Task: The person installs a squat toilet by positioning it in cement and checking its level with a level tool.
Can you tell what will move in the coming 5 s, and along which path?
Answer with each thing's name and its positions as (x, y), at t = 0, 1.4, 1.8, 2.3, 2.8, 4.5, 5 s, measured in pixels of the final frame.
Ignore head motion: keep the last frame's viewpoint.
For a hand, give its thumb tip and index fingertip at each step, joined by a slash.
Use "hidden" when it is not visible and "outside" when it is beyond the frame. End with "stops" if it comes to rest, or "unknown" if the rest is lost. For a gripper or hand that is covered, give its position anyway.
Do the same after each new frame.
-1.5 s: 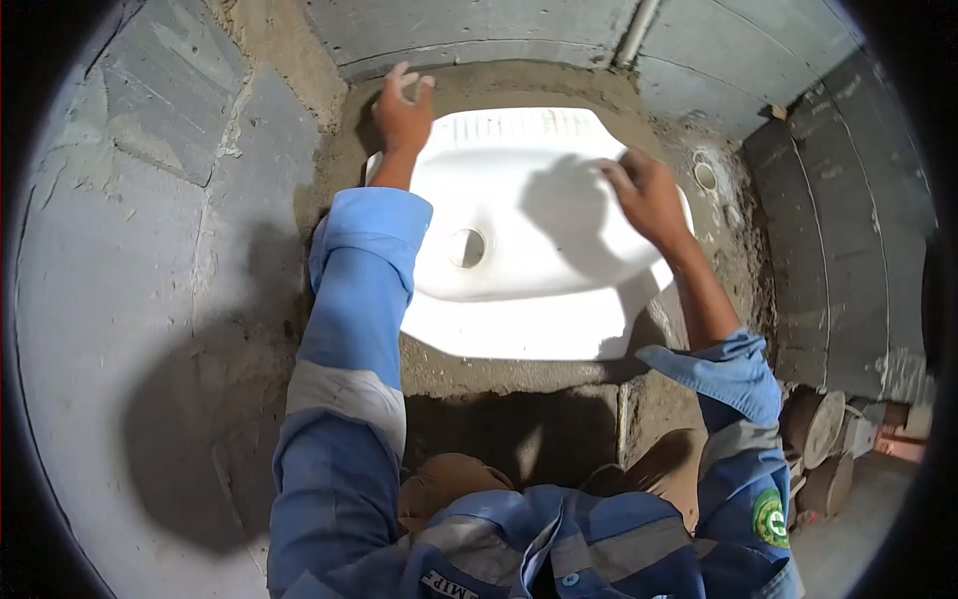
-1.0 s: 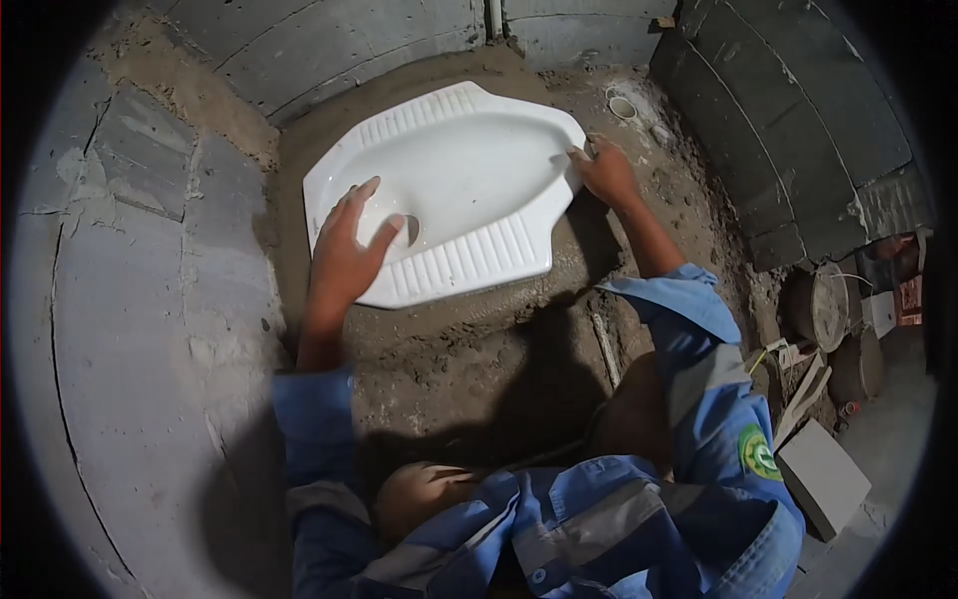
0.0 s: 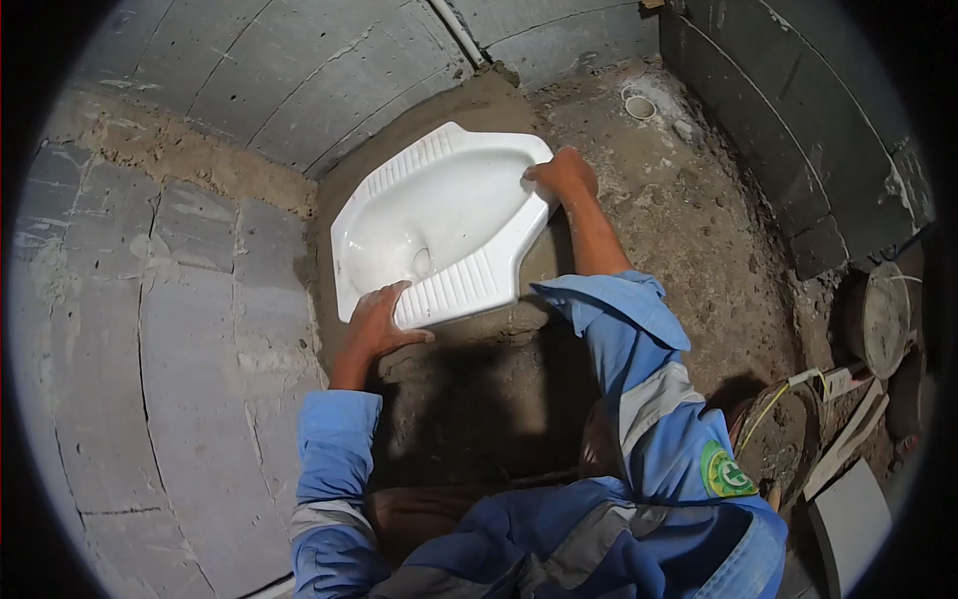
white ceramic squat toilet pan: (439, 225) (424, 211) (425, 215) (431, 217) (439, 226) (461, 239) (461, 239)
left hand: (429, 339)/(406, 284) (392, 337)/(374, 284) (387, 341)/(367, 284) (398, 341)/(383, 286) (411, 338)/(394, 288) (399, 201)/(362, 163) (396, 200)/(362, 164)
right hand: (530, 176)/(553, 170) (510, 119)/(522, 135) (516, 114)/(517, 122) (527, 129)/(534, 134) (540, 154)/(547, 156) (336, 131)/(345, 141) (299, 113)/(312, 117)

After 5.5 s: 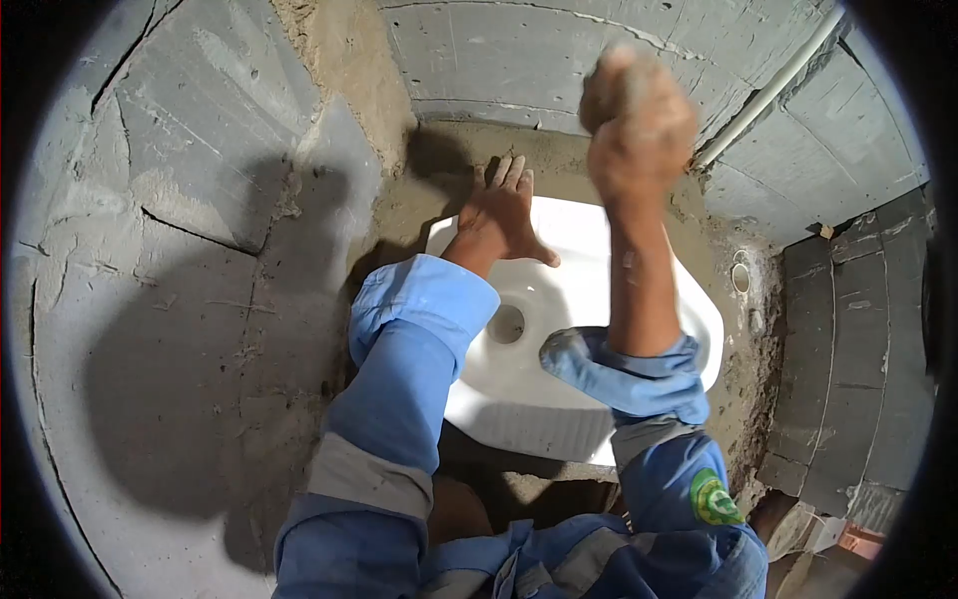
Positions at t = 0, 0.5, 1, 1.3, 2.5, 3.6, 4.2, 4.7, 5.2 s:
left hand: (548, 260)/(527, 166) (553, 266)/(527, 169) (553, 264)/(531, 169) (552, 265)/(537, 173) (548, 264)/(531, 168) (560, 259)/(531, 165) (563, 257)/(546, 167) (569, 426)/(569, 347) (543, 466)/(537, 396)
right hand: (574, 86)/(573, 105) (598, 66)/(600, 105) (634, 86)/(632, 127) (560, 156)/(565, 176) (543, 155)/(565, 121) (586, 145)/(581, 161) (682, 269)/(668, 290) (659, 526)/(664, 521) (644, 528)/(649, 517)

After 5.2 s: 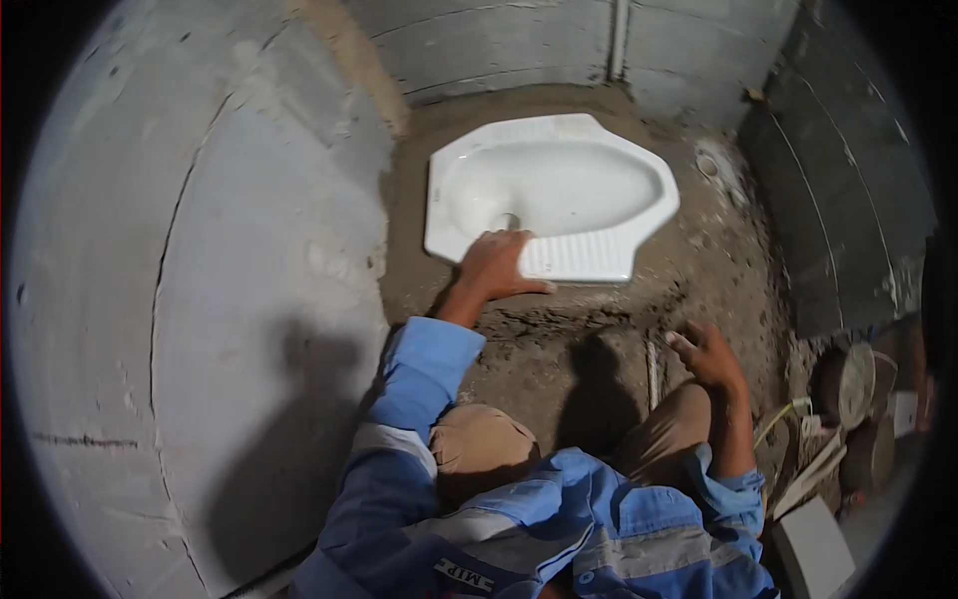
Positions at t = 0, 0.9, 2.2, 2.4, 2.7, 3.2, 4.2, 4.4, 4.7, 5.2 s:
spirit level with green vial: (810, 473) (810, 473) (831, 465) (845, 470) (873, 459) (855, 387) (545, 191) stops
left hand: (550, 291)/(527, 235) (545, 289)/(531, 233) (557, 275)/(537, 234) (578, 268)/(563, 226) (575, 276)/(560, 236) (551, 305)/(532, 260) (607, 452)/(576, 441) (608, 452)/(579, 438) (595, 434)/(576, 434) (605, 449)/(605, 437)
right hand: (669, 338)/(674, 337) (674, 365)/(683, 357) (829, 463)/(823, 466) (835, 492)/(828, 485) (794, 506)/(807, 500) (805, 407)/(826, 399) (547, 304)/(568, 293) (542, 301)/(576, 279) (609, 306)/(636, 281) (595, 338)/(611, 313)

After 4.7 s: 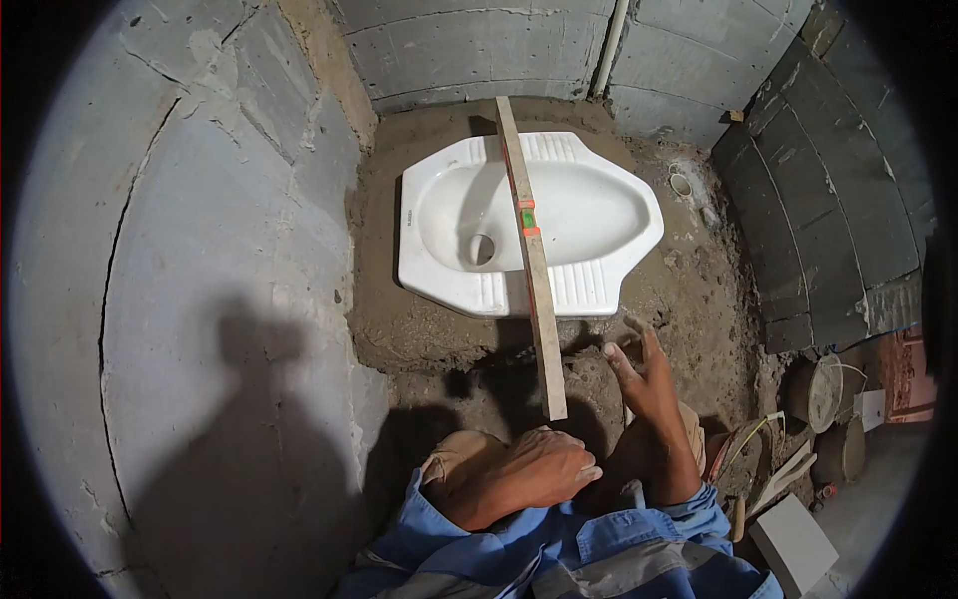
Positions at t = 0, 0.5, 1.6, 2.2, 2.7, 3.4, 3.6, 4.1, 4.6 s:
spirit level with green vial: (528, 222) (528, 222) (528, 222) (528, 222) (543, 218) (546, 203) (549, 199) (555, 202) (558, 199)
left hand: (593, 476)/(573, 475) (607, 492)/(603, 477) (488, 324)/(477, 285) (493, 323)/(477, 271) (500, 325)/(472, 269) (499, 324)/(470, 272) (501, 328)/(473, 272) (473, 270)/(442, 242) (414, 243)/(398, 241)
right hand: (604, 349)/(627, 318) (586, 378)/(599, 349) (589, 314)/(602, 258) (568, 318)/(577, 265) (543, 254)/(556, 240) (594, 207)/(583, 189) (592, 202)/(581, 185) (599, 205)/(604, 166) (692, 229)/(706, 216)

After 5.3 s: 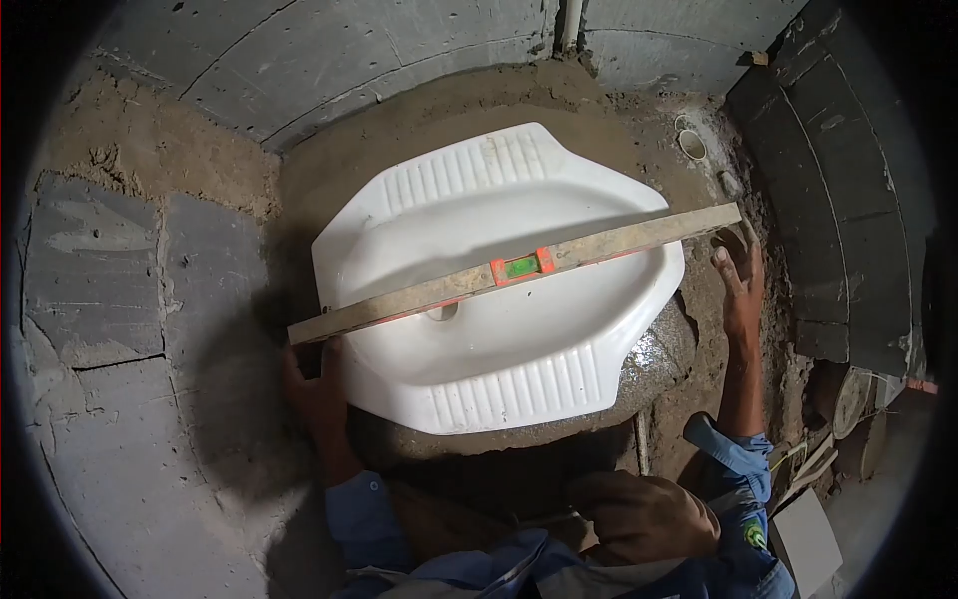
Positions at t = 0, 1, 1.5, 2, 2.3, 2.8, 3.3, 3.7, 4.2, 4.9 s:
spirit level with green vial: (521, 267) (521, 267) (692, 253) (752, 340) (742, 331) (742, 304) stops
left hand: (332, 341)/(306, 333) (329, 333)/(301, 330) (308, 339)/(282, 316) (336, 292)/(306, 263) (373, 137)/(353, 100) outside (443, 102)/(418, 60) (443, 115)/(417, 72) (436, 74)/(398, 13) (400, 67)/(365, 24)
right hand: (719, 250)/(739, 217) (682, 257)/(726, 206) (714, 289)/(728, 254) (744, 358)/(756, 355) (737, 359)/(753, 359) (670, 235)/(675, 209) (669, 225)/(671, 206) stops

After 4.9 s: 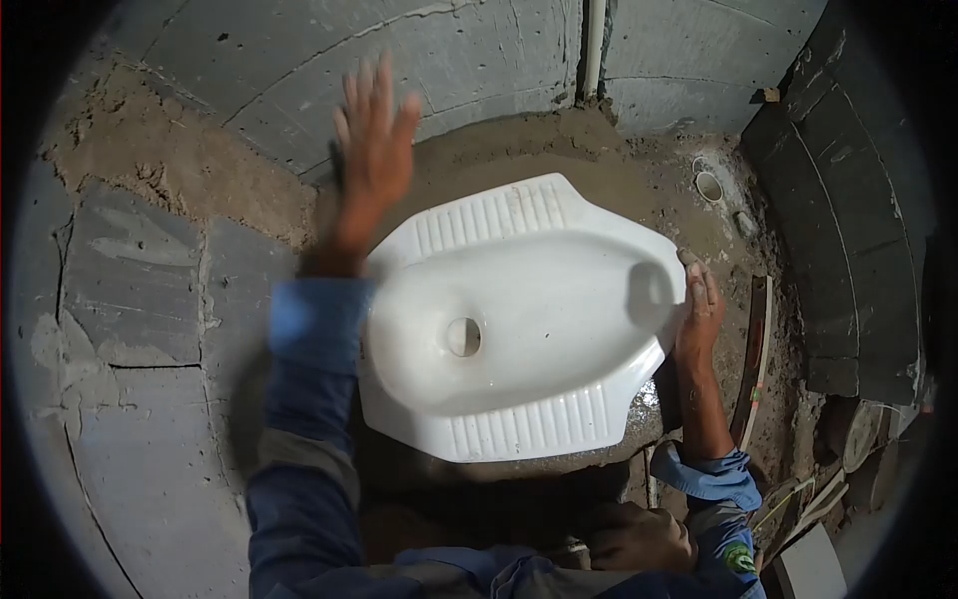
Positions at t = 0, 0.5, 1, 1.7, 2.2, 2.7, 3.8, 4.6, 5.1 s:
white ceramic squat toilet pan: (516, 317) (516, 317) (516, 317) (516, 317) (516, 317) (516, 317) (506, 301) (505, 296) (506, 290)
left hand: (433, 120)/(400, 76) (429, 260)/(391, 197) (430, 266)/(376, 201) (434, 273)/(376, 198) (431, 271)/(380, 197) (440, 290)/(385, 225) (553, 471)/(506, 392) (567, 469)/(517, 393) (562, 465)/(511, 407)

